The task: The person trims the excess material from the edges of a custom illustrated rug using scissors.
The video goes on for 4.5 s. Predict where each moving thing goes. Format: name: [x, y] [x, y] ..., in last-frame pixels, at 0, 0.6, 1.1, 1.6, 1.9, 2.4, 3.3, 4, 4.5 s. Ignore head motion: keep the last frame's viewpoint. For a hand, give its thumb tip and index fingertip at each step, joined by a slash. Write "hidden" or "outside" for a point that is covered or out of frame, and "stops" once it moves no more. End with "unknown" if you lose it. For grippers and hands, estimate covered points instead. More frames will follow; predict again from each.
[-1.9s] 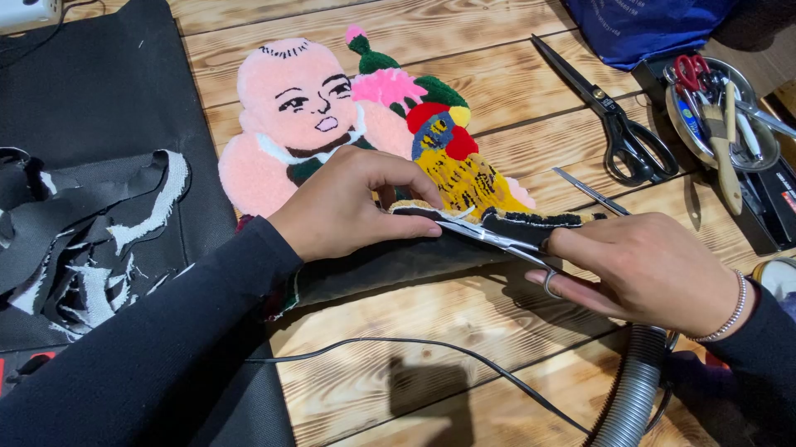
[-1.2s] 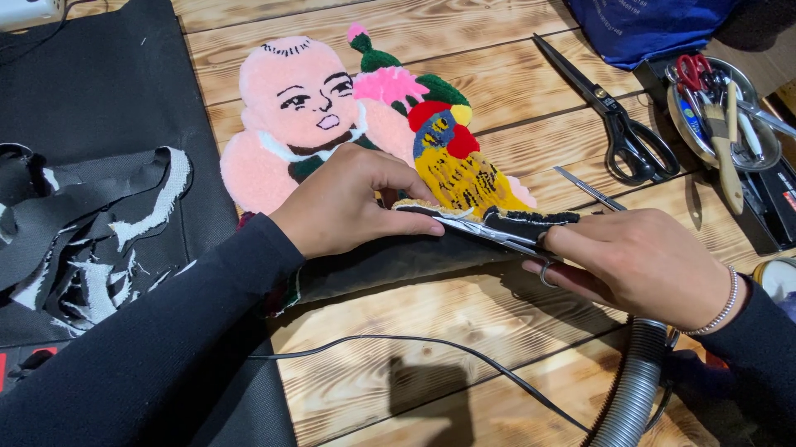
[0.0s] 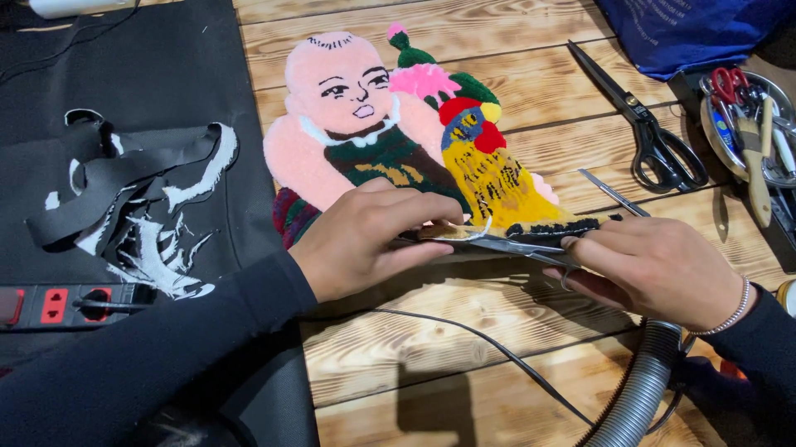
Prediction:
silver scissors: [512, 247] [516, 260] [516, 264] [516, 267] [518, 268] [518, 272] [518, 265] [508, 247] [508, 250]
left hand: [446, 255]/[456, 218] [441, 265]/[454, 242] [441, 276]/[452, 254] [443, 279]/[451, 256] [439, 282]/[478, 261] [439, 287]/[453, 264] [436, 283]/[450, 259] [438, 250]/[446, 231] [442, 255]/[448, 233]
right hand: [563, 283]/[589, 263] [569, 294]/[577, 266] [581, 292]/[575, 264] [579, 288]/[573, 267] [580, 289]/[573, 269] [580, 290]/[573, 270] [575, 272]/[572, 264] [573, 279]/[571, 250] [568, 277]/[575, 260]

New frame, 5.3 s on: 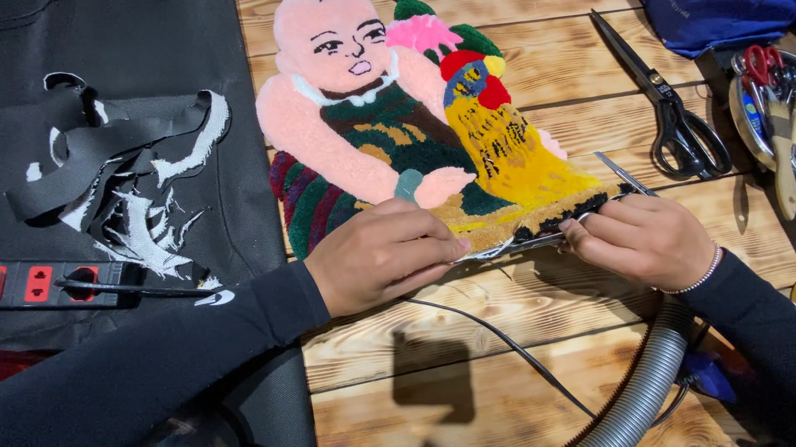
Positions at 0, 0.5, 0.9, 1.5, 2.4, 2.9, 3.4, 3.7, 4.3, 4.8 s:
silver scissors: [525, 245] [524, 246] [524, 246] [525, 244] [524, 238] [519, 231] [520, 227] stops
left hand: [447, 271]/[465, 249] [445, 272]/[465, 250] [444, 272]/[463, 251] [443, 267]/[461, 245] [443, 264]/[459, 243] [446, 247]/[458, 226] [450, 247]/[459, 227] [449, 242]/[458, 223] [447, 242]/[460, 223] [446, 239]/[463, 216]
right hand: [579, 238]/[580, 237] [580, 242]/[576, 238] [580, 234]/[583, 240] [583, 243]/[578, 233] [577, 233]/[589, 236] [590, 246]/[578, 229] [585, 235]/[580, 226] [594, 242]/[573, 218] [595, 240]/[582, 227] [599, 241]/[594, 222]

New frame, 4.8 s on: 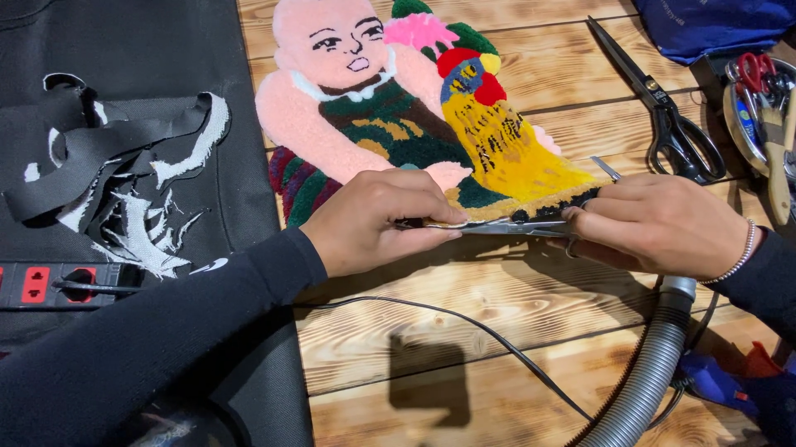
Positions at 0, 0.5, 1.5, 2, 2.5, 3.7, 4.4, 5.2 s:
left hand: [445, 242]/[461, 219] [449, 239]/[461, 217] [449, 237]/[464, 217] [450, 235]/[465, 215] [450, 236]/[465, 213] [453, 233]/[468, 211] [455, 233]/[467, 212] [462, 230]/[470, 210]
right hand: [595, 245]/[590, 226] [594, 240]/[580, 226] [597, 240]/[577, 222] [597, 245]/[577, 217] [593, 245]/[589, 225] [594, 239]/[574, 215] [589, 248]/[581, 222] [594, 254]/[591, 225]

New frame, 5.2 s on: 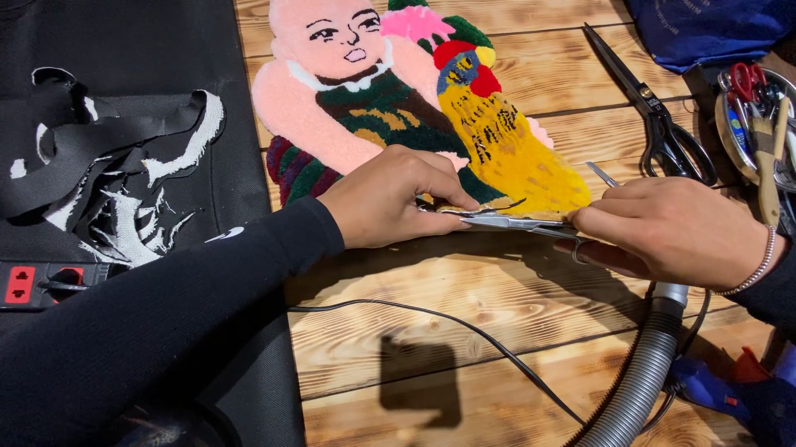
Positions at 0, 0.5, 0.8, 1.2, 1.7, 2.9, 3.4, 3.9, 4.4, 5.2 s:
silver scissors: [524, 223] [524, 219] [524, 221] [528, 224] [530, 224] [538, 223] [539, 218] [546, 219] stops
left hand: [465, 229]/[473, 210] [467, 224]/[474, 205] [469, 225]/[474, 190] [468, 226]/[464, 197] [468, 230]/[456, 205] [438, 214]/[455, 178] [458, 208]/[486, 186] [467, 201]/[484, 188] stops
right hand: [591, 255]/[588, 227] [588, 253]/[581, 228] [585, 258]/[587, 227] [591, 260]/[591, 230] [598, 259]/[594, 231] [590, 268]/[604, 234] [594, 264]/[608, 233] [608, 269]/[613, 230] [604, 270]/[616, 233] [614, 267]/[612, 239]

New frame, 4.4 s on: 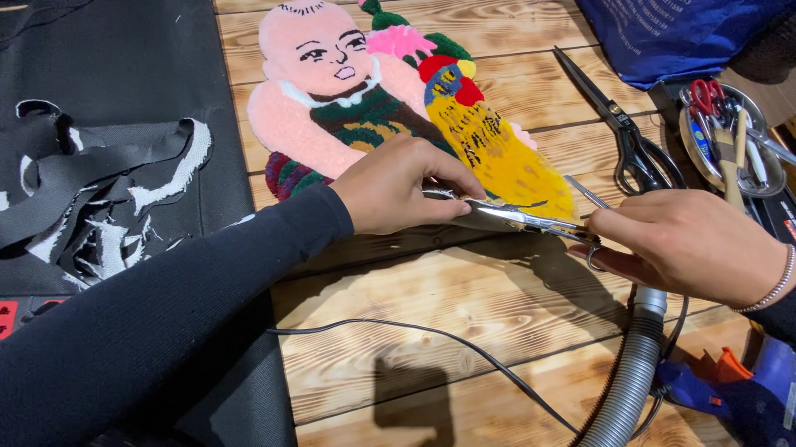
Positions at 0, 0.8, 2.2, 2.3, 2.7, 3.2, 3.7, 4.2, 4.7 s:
left hand: [464, 210]/[476, 194] [465, 213]/[478, 197] [467, 213]/[478, 197] [467, 215]/[478, 200] [470, 217]/[479, 203] [470, 217]/[480, 202] [471, 215]/[481, 199] [472, 216]/[485, 201] [464, 233]/[479, 210]
right hand: [592, 268]/[600, 232] [602, 264]/[597, 238] [606, 265]/[595, 231] [605, 266]/[597, 232] [616, 263]/[605, 231] [613, 265]/[598, 233] [616, 263]/[609, 229] [618, 260]/[609, 227] [616, 265]/[617, 232]

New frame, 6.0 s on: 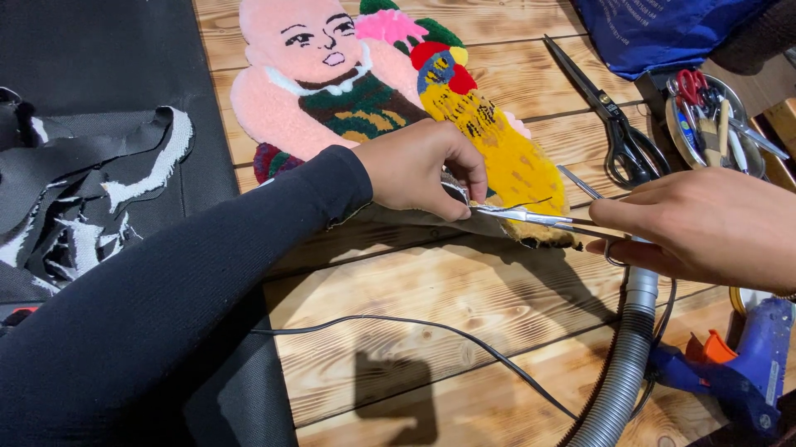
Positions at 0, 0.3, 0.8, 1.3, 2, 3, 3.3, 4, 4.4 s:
silver scissors: [539, 219] [541, 220] [546, 217] [546, 219] [552, 220] stops
left hand: [462, 217]/[471, 201] [464, 216]/[472, 201] [468, 217]/[478, 204] [469, 219]/[479, 206] [473, 221]/[483, 208] [473, 231]/[485, 217] stops
right hand: [615, 263]/[606, 230] [614, 261]/[613, 228] [619, 257]/[610, 227] [623, 261]/[618, 228] [638, 256]/[620, 217] [648, 257]/[632, 222] [661, 256]/[615, 215] [659, 231]/[630, 209] [659, 228]/[618, 211]

